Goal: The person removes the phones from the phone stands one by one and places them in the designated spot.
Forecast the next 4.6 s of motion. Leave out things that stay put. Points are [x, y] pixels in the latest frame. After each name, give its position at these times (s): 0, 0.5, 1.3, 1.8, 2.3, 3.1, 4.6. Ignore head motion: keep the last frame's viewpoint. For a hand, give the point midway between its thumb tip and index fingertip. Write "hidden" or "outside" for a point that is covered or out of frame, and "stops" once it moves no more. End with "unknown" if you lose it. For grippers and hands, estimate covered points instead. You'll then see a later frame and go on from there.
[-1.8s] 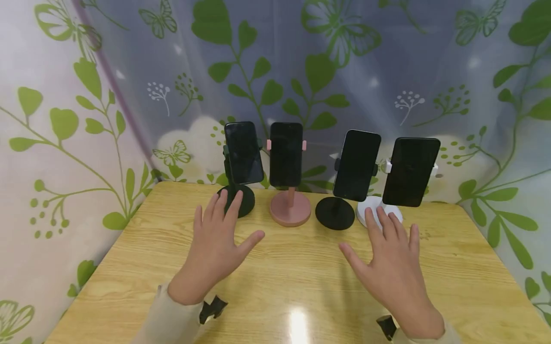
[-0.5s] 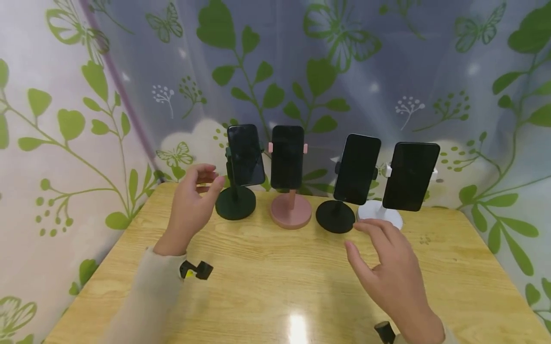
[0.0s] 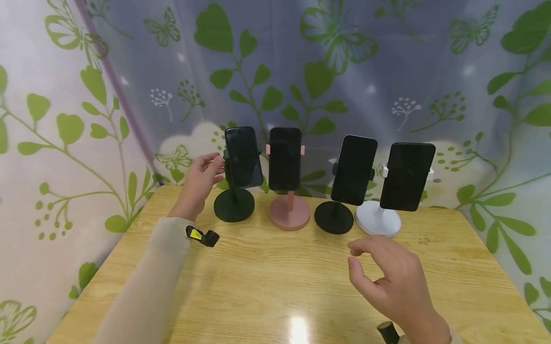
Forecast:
dark green phone stand: [233, 197] [233, 197] [237, 196] [239, 196] [235, 201] [238, 231] [309, 288]
black smartphone: [244, 157] [244, 157] [244, 157] [245, 157] [231, 161] [222, 180] [334, 256]
left hand: [223, 156] [230, 151] [234, 153] [234, 152] [219, 155] [207, 169] [316, 233]
right hand: [349, 247] [356, 245] [360, 245] [362, 244] [360, 247] [364, 244] [355, 245]

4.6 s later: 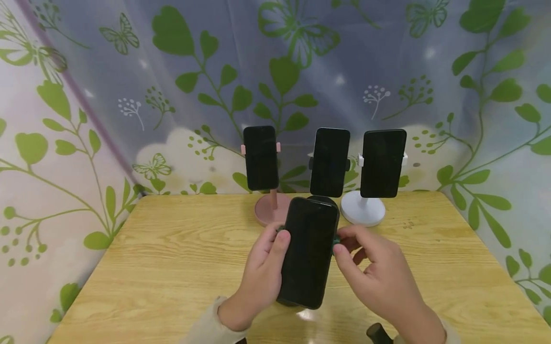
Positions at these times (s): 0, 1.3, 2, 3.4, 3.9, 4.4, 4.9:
dark green phone stand: [288, 287] [273, 274] [272, 274] [275, 273] stops
right hand: [332, 238] [336, 239] [335, 252] [338, 249] [334, 241] [330, 226] [329, 229]

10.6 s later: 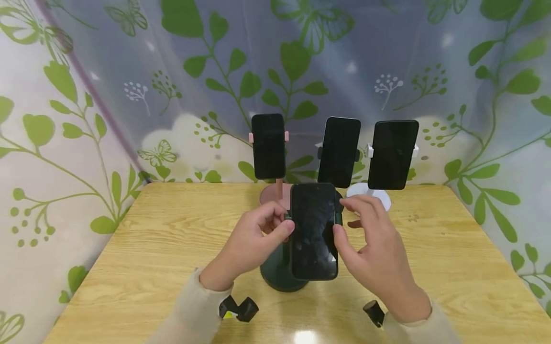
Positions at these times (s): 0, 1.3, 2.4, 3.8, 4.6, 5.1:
black smartphone: [313, 231] [314, 235] [315, 235] [316, 234] [319, 239] [320, 242]
right hand: [336, 213] [294, 198] [297, 202] [297, 202] [301, 205] [302, 207]

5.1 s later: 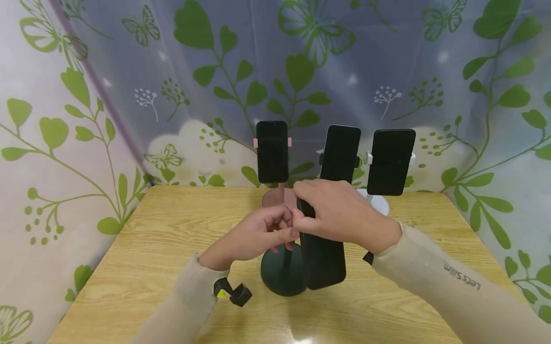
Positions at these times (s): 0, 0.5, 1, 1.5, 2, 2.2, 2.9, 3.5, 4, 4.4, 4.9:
black smartphone: [321, 243] [320, 248] [323, 253] [324, 255] [320, 261] [328, 266] [382, 282] [371, 280] stops
right hand: [304, 209] [297, 216] [297, 218] [299, 218] [310, 225] [320, 232] [367, 249] [351, 246] [344, 250] stops

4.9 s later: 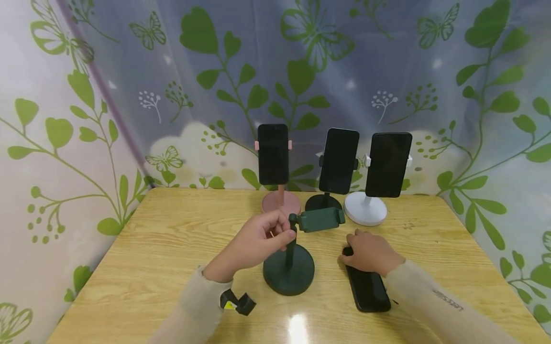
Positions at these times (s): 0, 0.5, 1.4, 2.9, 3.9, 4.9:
dark green phone stand: [289, 256] [290, 255] [289, 256] [239, 223] [199, 202] [213, 200]
left hand: [291, 233] [290, 220] [293, 234] [238, 200] [197, 178] [210, 174]
right hand: [341, 248] [345, 213] [346, 214] [338, 215] [320, 222] [315, 226]

